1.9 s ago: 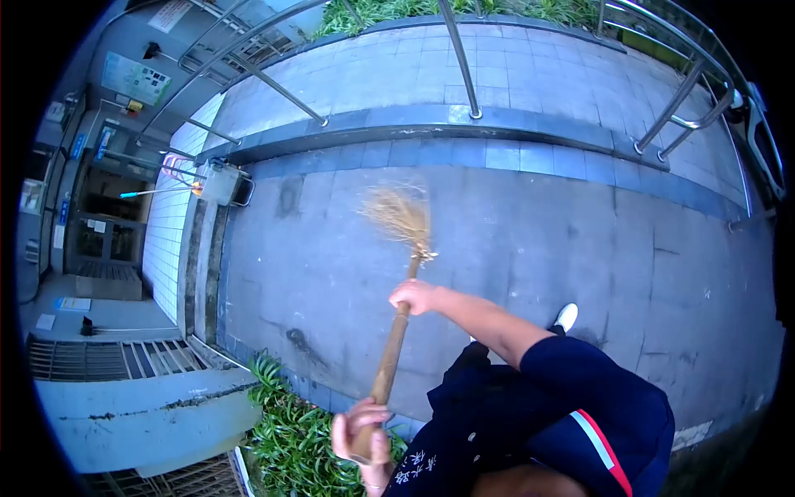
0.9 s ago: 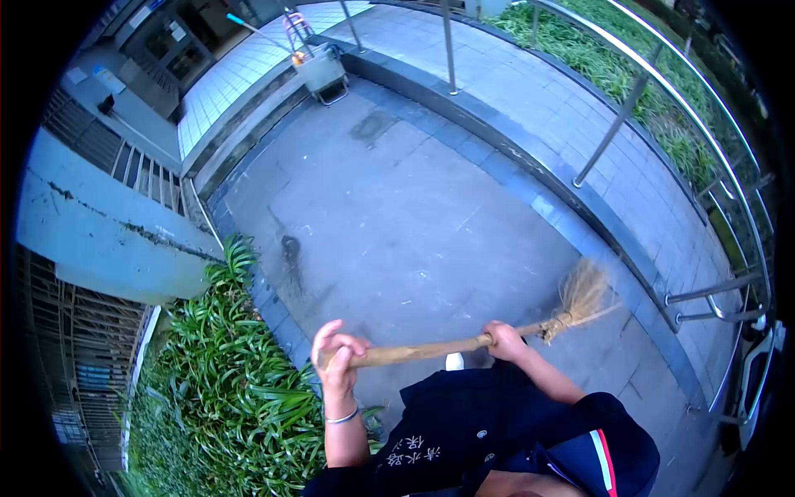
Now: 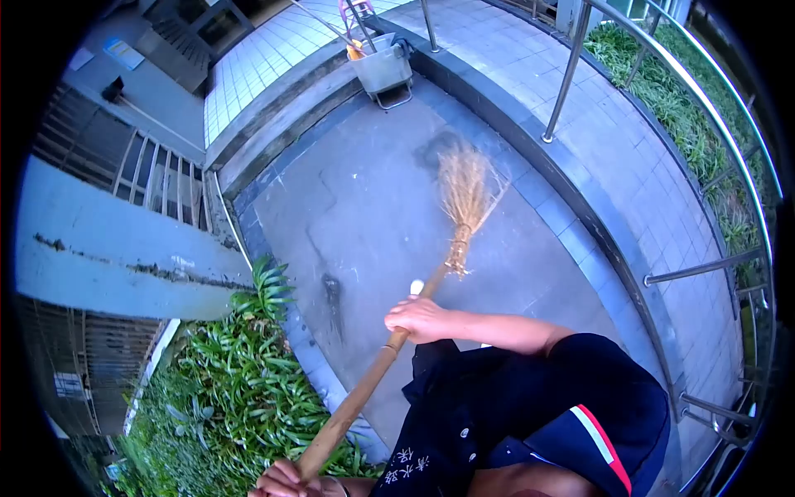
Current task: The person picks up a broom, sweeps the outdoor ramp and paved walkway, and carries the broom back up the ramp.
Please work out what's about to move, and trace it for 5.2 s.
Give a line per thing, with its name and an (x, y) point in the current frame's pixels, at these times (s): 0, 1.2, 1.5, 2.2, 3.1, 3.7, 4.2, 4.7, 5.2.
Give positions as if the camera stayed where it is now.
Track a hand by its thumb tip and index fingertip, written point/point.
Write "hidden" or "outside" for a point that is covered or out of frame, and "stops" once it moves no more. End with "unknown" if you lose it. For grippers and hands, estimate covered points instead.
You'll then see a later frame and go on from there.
straw broom with bamboo handle: (431, 286) (500, 327) (515, 335) hidden (698, 451) (718, 459) hidden hidden outside

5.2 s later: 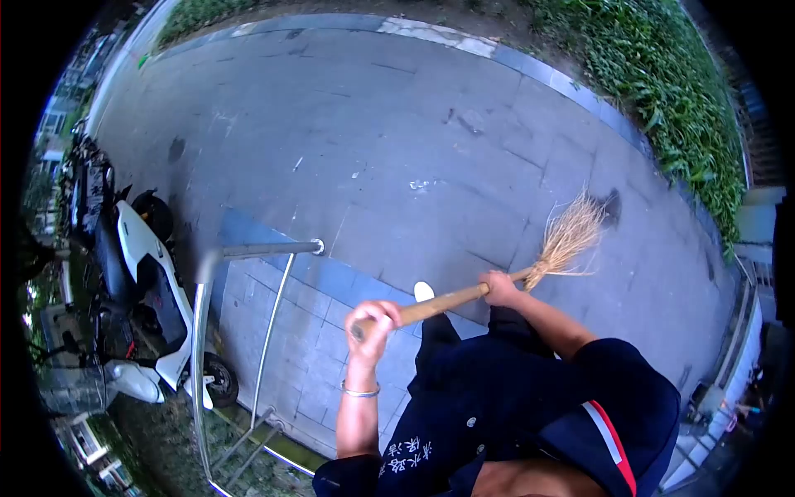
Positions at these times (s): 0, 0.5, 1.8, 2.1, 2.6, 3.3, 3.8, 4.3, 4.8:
straw broom with bamboo handle: (513, 277) (304, 257) (470, 100) (507, 96) (317, 25) (230, 119) (280, 61) (196, 71) (211, 41)
left hand: (376, 330)/(372, 326) (255, 485)/(255, 479) (309, 113)/(303, 112) (432, 55)/(435, 53) (311, 31)/(309, 29) (146, 145)/(152, 153) (204, 113)/(207, 114) (151, 79)/(152, 78) (167, 67)/(168, 66)
right hand: (480, 295)/(479, 289) (302, 313)/(297, 312) (428, 134)/(429, 127) (488, 130)/(490, 126) (319, 73)/(317, 68) (256, 170)/(251, 166) (301, 99)/(297, 95) (212, 108)/(209, 103) (229, 66)/(227, 64)

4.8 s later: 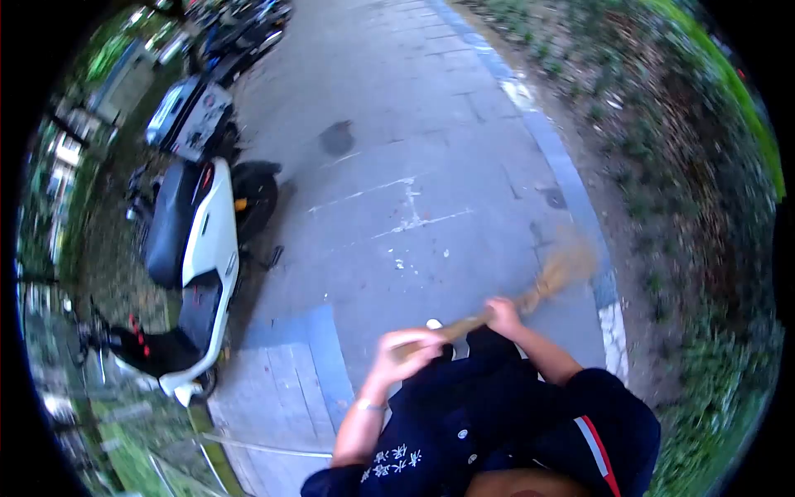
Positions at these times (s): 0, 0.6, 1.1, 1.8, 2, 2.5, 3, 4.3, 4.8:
straw broom with bamboo handle: (513, 306) (428, 264) (566, 467) (459, 376) (424, 461) (369, 470) (284, 446) hidden (234, 386)
left hand: (422, 355)/(425, 346) (493, 399)/(482, 392) (715, 437)/(707, 455) outside outside outside outside unknown
right hand: (482, 317)/(484, 312) (440, 269)/(437, 267) (561, 423)/(561, 430) (493, 364)/(491, 371) (469, 432)/(466, 441) (422, 460)/(423, 467) (338, 449)/(336, 455) unknown

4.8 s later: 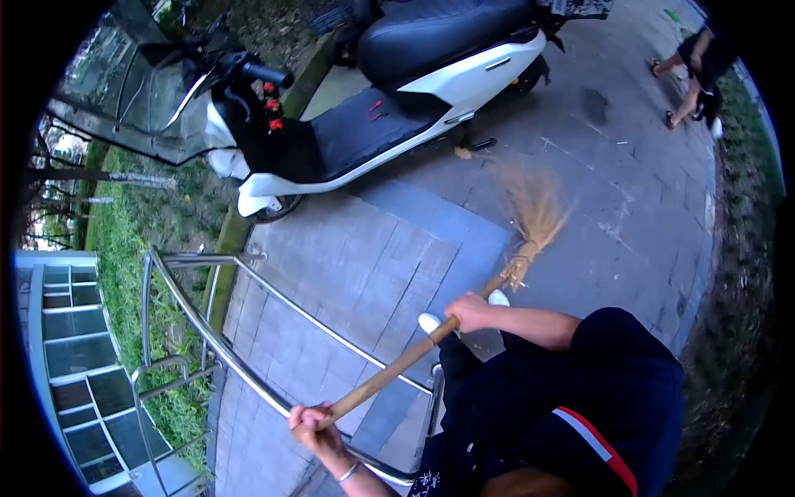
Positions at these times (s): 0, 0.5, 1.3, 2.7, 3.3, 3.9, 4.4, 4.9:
straw broom with bamboo handle: (486, 291) (453, 324) (575, 335) (696, 128) (719, 168) (735, 124) (734, 114) (732, 103)
left hand: (301, 426)/(294, 411) (259, 459)/(251, 447) (554, 264)/(552, 258) (708, 87)/(705, 86) (711, 98)/(709, 98) unknown
right hand: (456, 325)/(449, 322) (428, 362)/(422, 359) (533, 316)/(539, 316) (655, 118)/(660, 118) (688, 158)/(690, 159) (713, 115)/(714, 113) stops

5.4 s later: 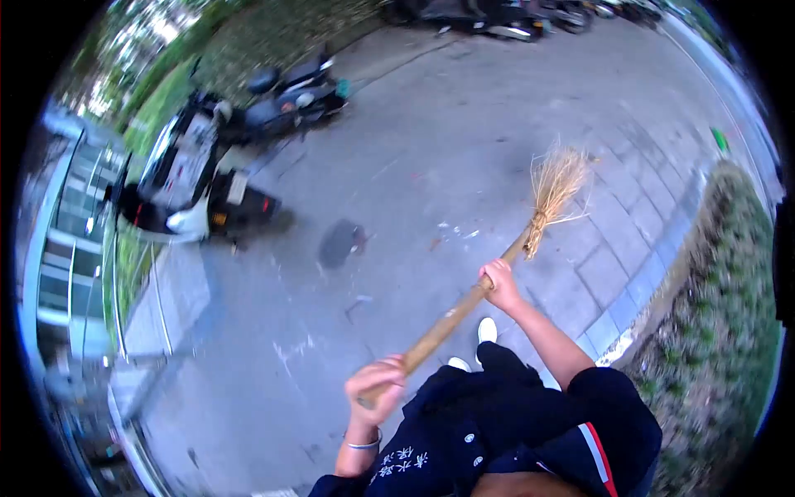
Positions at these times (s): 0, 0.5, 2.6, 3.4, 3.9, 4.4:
straw broom with bamboo handle: (507, 260) (342, 426) (308, 168) (292, 127) (285, 105) (376, 24)
left hand: (396, 390)/(398, 380) outside (268, 233)/(262, 242) unknown
right hand: (479, 284)/(483, 281) (369, 456)/(362, 457) (325, 203)/(321, 202) unknown

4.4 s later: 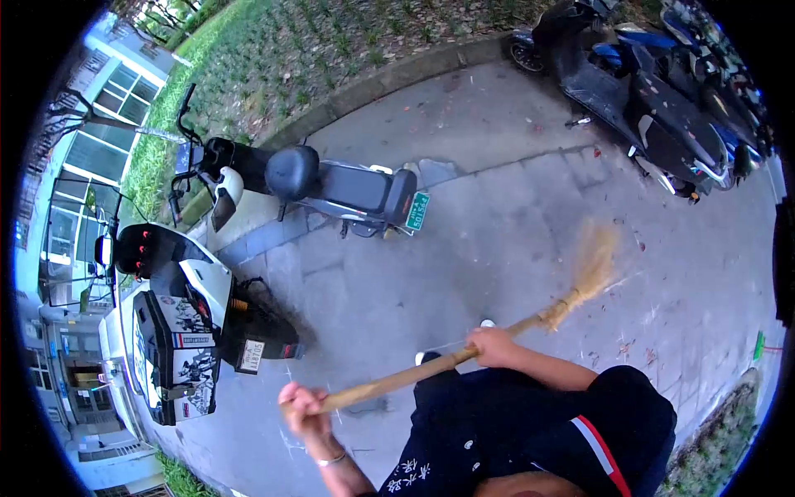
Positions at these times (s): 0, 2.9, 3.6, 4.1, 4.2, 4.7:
straw broom with bamboo handle: (515, 328) (451, 34) (536, 94) (524, 131) (555, 155) (595, 96)
left hand: (298, 404)/(293, 386) (366, 2)/(366, 7) (396, 39)/(397, 39) (407, 42)/(409, 41) (440, 61)/(438, 63) (537, 29)/(536, 28)
right hand: (479, 354)/(474, 348) (427, 56)/(427, 51) (498, 118)/(498, 113) (477, 154)/(473, 146) (508, 169)/(506, 162) (548, 110)/(547, 104)

